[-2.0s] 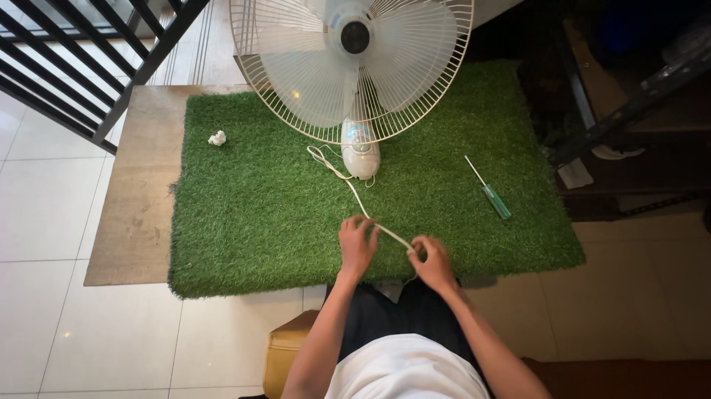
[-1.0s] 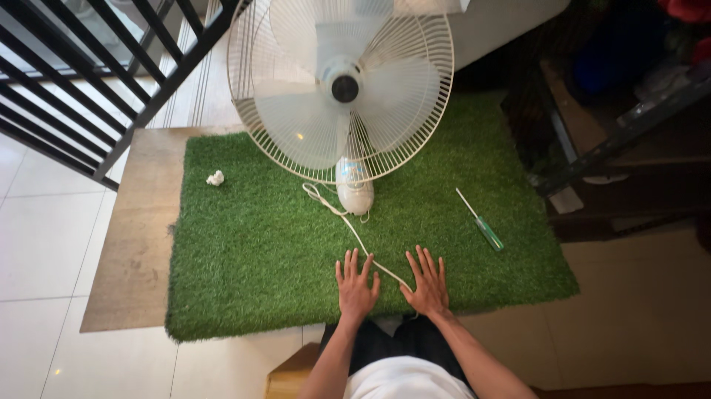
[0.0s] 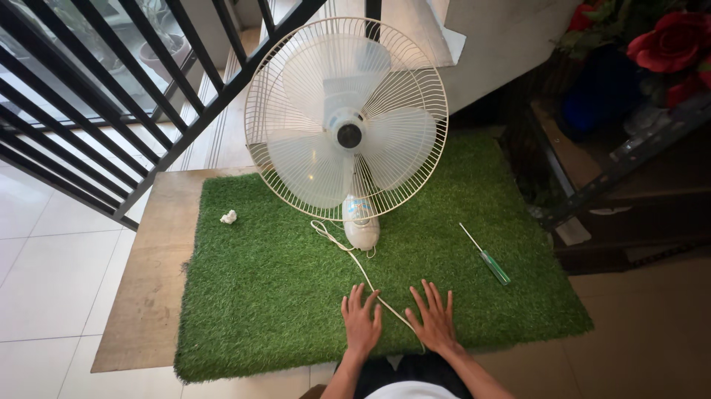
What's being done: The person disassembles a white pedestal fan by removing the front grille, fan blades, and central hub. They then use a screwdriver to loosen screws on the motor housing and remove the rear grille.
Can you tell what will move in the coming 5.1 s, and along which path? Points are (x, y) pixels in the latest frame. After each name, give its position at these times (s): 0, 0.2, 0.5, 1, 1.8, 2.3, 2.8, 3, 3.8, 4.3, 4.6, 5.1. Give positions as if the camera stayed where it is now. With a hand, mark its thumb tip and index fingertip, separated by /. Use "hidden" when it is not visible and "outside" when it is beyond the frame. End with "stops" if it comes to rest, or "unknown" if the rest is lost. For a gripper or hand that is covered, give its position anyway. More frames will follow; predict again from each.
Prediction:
white fan with wire rear grille: (351, 144) (351, 144) (351, 144) (343, 146) (349, 144) (378, 170) (386, 221) (385, 224) (387, 230) (395, 231) stops
black round blade cap: (349, 136) (349, 136) (349, 136) (340, 136) (346, 135) (385, 159) (407, 213) (409, 219) (413, 233) (420, 236) stops
translucent three-blade fan propeller: (348, 130) (348, 130) (348, 130) (342, 131) (349, 131) (385, 158) (401, 212) (403, 217) (408, 230) (415, 234) stops
left hand: (378, 306)/(376, 291) (369, 268)/(362, 260) (339, 221)/(326, 216) (370, 234)/(337, 220) (364, 240)/(332, 221) (329, 269)/(311, 232) (284, 296)/(290, 252) (282, 291)/(291, 252) (413, 247)/(420, 217) (401, 249)/(411, 217) (405, 252)/(408, 216) (410, 255)/(405, 218)
right hand: (406, 310)/(413, 285) (404, 282)/(411, 262) (409, 208)/(424, 192) (419, 90)/(435, 74) (440, 90)/(434, 92) (482, 165)/(475, 166) (475, 260)/(463, 258) (475, 272)/(463, 266) (449, 294)/(465, 286) (415, 246)/(428, 227) stops

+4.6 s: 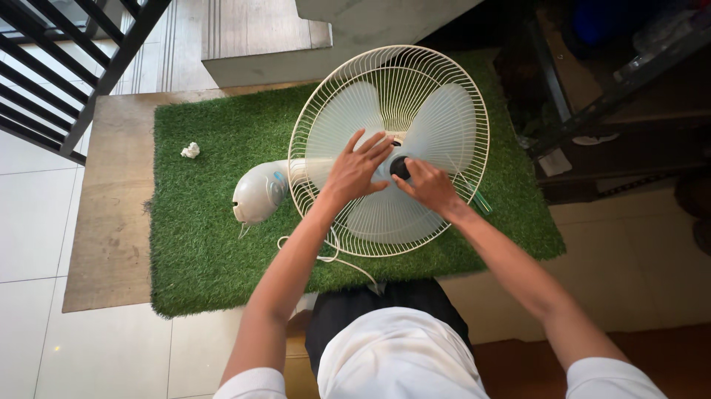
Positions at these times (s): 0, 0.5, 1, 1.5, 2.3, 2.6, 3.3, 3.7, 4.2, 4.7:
left hand: (386, 185)/(389, 145) (390, 189)/(385, 148) (371, 192)/(388, 148) (367, 188)/(395, 149) (380, 192)/(386, 149) (388, 196)/(382, 155) (401, 202)/(380, 163) stops
right hand: (397, 179)/(409, 163) (395, 178)/(408, 162) (398, 178)/(406, 161) (398, 181)/(406, 166) (394, 172)/(405, 163) (394, 173)/(404, 163) (397, 175)/(413, 158) (399, 166)/(420, 163) (415, 159)/(417, 169) (415, 174)/(421, 164)

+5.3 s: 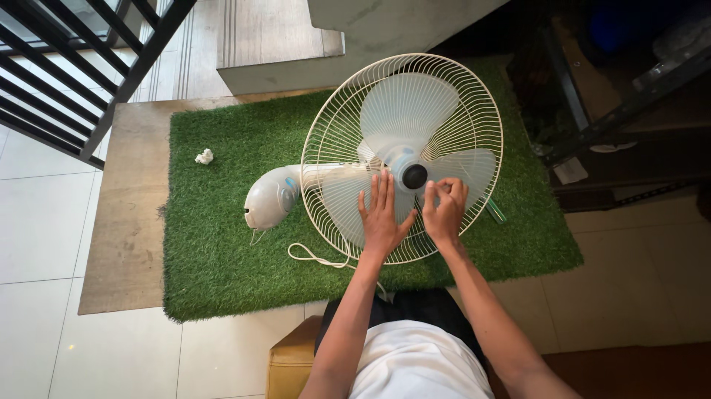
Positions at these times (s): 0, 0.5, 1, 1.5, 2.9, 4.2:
right hand: (425, 185)/(429, 185) (426, 189)/(433, 180) (425, 189)/(426, 189) (424, 190)/(432, 180) (426, 169)/(421, 201) (419, 178)/(428, 189)

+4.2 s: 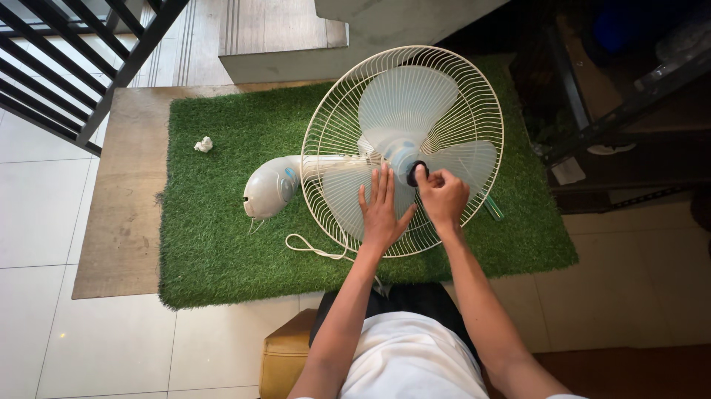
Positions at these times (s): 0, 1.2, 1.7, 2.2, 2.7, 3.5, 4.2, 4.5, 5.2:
black round blade cap: (418, 173) (201, 241) (198, 245) (198, 245) (198, 245) (198, 245) (198, 245) (198, 245) hidden
translucent three-blade fan propeller: (405, 161) (399, 161) (399, 161) (399, 162) (402, 157) (392, 201) (337, 232) (277, 258) (178, 315)
left hand: (415, 207)/(389, 171) (210, 235)/(191, 237) (287, 238)/(278, 231) (409, 179)/(383, 164) (410, 171)/(391, 158) (390, 204)/(372, 198) (339, 235)/(320, 233) (285, 259)/(267, 255) (186, 312)/(168, 311)
right hand: (420, 171)/(428, 182) (396, 218)/(398, 216) (412, 184)/(424, 181) (409, 173)/(417, 152) (413, 177)/(426, 155) (397, 206)/(409, 190) (350, 232)/(358, 215) (295, 254)/(302, 234) (240, 289)/(231, 276)

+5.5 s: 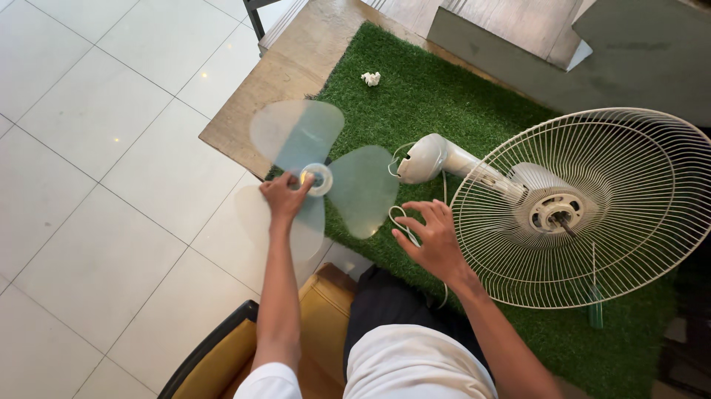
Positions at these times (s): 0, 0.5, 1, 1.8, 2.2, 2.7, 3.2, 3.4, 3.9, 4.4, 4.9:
white fan with wire rear grille: (543, 206) (543, 206) (543, 206) (543, 206) (543, 206) (543, 206) (543, 206) (543, 206) (548, 182) (538, 184) (538, 201)
translucent three-blade fan propeller: (315, 180) (342, 162) (330, 130) (289, 114) (286, 130) (290, 129) (295, 114) stops
white grille lock nut: (557, 214) (557, 214) (557, 214) (557, 214) (557, 214) (557, 214) (557, 214) (557, 214) (564, 194) (555, 194) (553, 213)
left hand: (312, 179)/(296, 180) (340, 162)/(322, 163) (328, 128)/(313, 132) (288, 111)/(279, 128) (287, 127)/(273, 141) (306, 135)/(275, 141) (463, 234)/(459, 224) (463, 201)/(438, 175) (445, 205)/(446, 197) (438, 202)/(446, 197) (437, 201)/(442, 200)
right hand: (396, 234)/(398, 221) (415, 258)/(417, 249) (412, 260)/(413, 252) (413, 257)/(414, 249) (417, 257)/(418, 249) (425, 258)/(427, 253) (542, 248)/(547, 242) (561, 235)/(585, 225) (533, 197)/(581, 191) (529, 198)/(564, 193) (527, 216)/(563, 213)

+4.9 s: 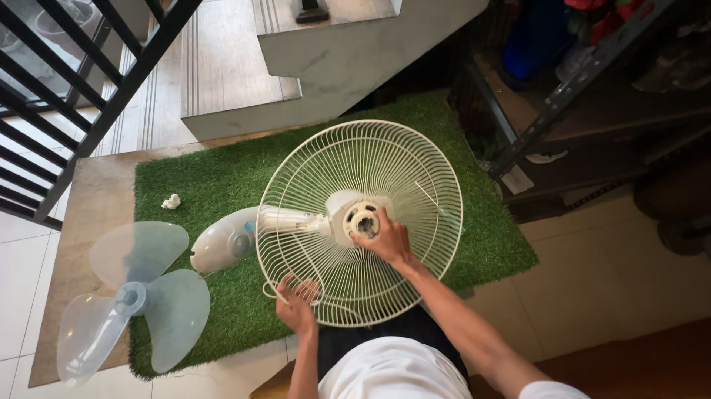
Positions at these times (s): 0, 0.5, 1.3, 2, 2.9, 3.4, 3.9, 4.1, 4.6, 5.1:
white fan with wire rear grille: (349, 222) (348, 218) (352, 206) (352, 199) (354, 196) (357, 201) (358, 204) stops
white grille lock nut: (364, 222) (364, 215) (366, 198) (364, 194) (372, 190) (374, 194) (374, 197) stops
left hand: (280, 285)/(292, 275) (267, 259)/(282, 255) (335, 219)/(318, 195) (336, 222)/(316, 188) (366, 207)/(374, 178) (368, 215)/(375, 186) (372, 217)/(370, 185) (375, 219)/(363, 188) (369, 217)/(377, 185) (372, 219)/(361, 177)
right hand: (354, 236)/(373, 214) (354, 230)/(374, 216) (355, 203)/(377, 200) (358, 207)/(375, 193) (371, 206)/(378, 177) (374, 212)/(380, 178) (379, 215)/(376, 185) (379, 213)/(374, 187) (377, 220)/(375, 189) (378, 220)/(371, 186)

